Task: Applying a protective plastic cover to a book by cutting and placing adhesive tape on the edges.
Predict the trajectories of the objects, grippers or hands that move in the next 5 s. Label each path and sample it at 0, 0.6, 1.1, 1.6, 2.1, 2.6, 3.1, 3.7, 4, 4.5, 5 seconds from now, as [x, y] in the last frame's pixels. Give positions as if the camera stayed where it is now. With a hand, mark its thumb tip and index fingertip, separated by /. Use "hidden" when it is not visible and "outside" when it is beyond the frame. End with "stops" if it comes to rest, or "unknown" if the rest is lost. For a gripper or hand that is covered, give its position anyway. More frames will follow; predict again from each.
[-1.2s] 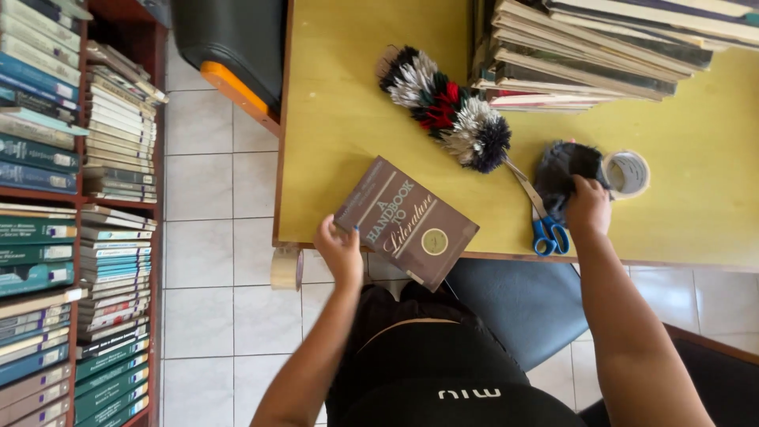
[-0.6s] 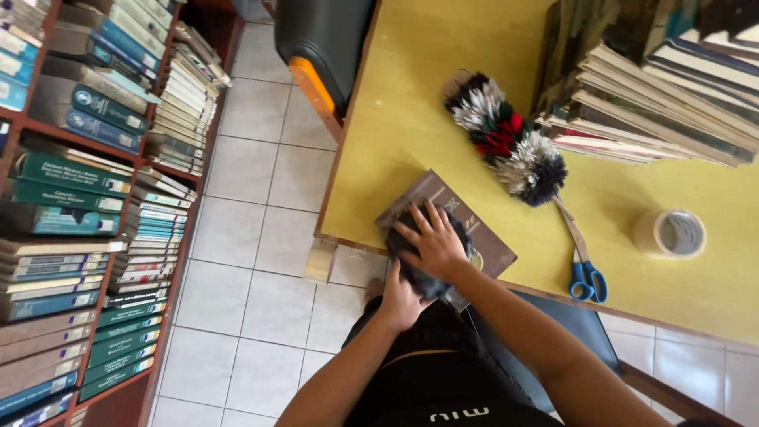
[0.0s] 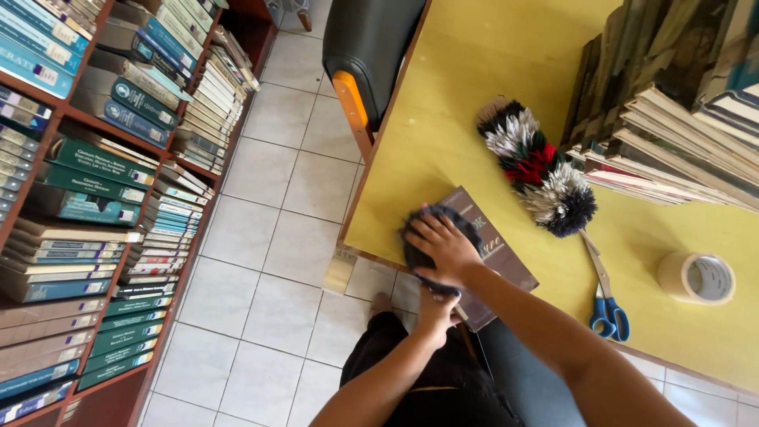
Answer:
brown literature handbook: [472, 259] [462, 262] [467, 259] [463, 255] [472, 278] [517, 288] [556, 289] [532, 296] [513, 298] [534, 291] [578, 291]
dark grey cleaning cloth: [439, 247] [471, 219] [483, 229] [514, 287] [485, 227] [575, 273] [584, 278] [645, 332] [594, 287] [602, 260] [547, 272]
left hand: [460, 288]/[439, 282] [460, 292]/[442, 287] [461, 292]/[439, 285] [458, 284]/[444, 284] [461, 321]/[452, 298] [511, 287]/[492, 271] [536, 319]/[529, 278] [535, 323]/[538, 293] [527, 317]/[524, 307] [515, 319]/[520, 291] [531, 315]/[518, 285]
right hand: [414, 268]/[404, 232] [445, 226]/[435, 202] [454, 233]/[457, 202] [482, 290]/[482, 261] [490, 209]/[489, 199] [602, 257]/[582, 253] [625, 264]/[593, 256] [715, 384]/[674, 261] [593, 297]/[581, 236] [611, 306]/[580, 236] [608, 208]/[578, 205]

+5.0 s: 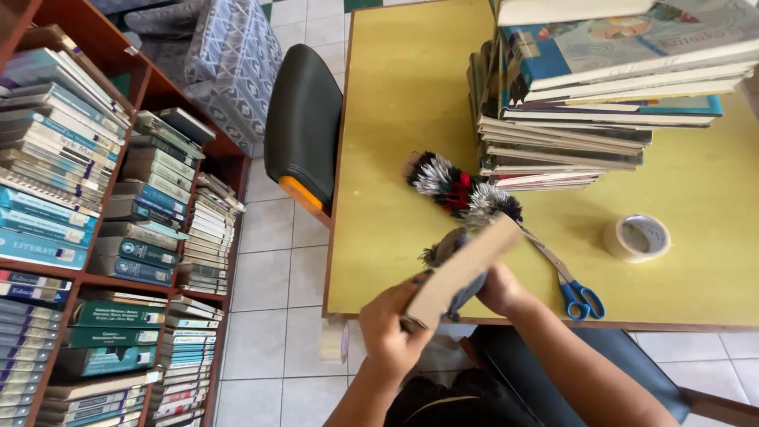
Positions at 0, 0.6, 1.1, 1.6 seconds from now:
brown literature handbook: [460, 273] [443, 263] [419, 269] [423, 258]
dark grey cleaning cloth: [460, 270] [462, 285] [491, 271] [522, 269]
left hand: [436, 305]/[413, 284] [413, 306]/[383, 285] [395, 307]/[393, 300] [354, 297]/[335, 262]
right hand: [477, 205]/[463, 211] [491, 246]/[480, 237] [501, 282]/[487, 256] [491, 298]/[474, 254]

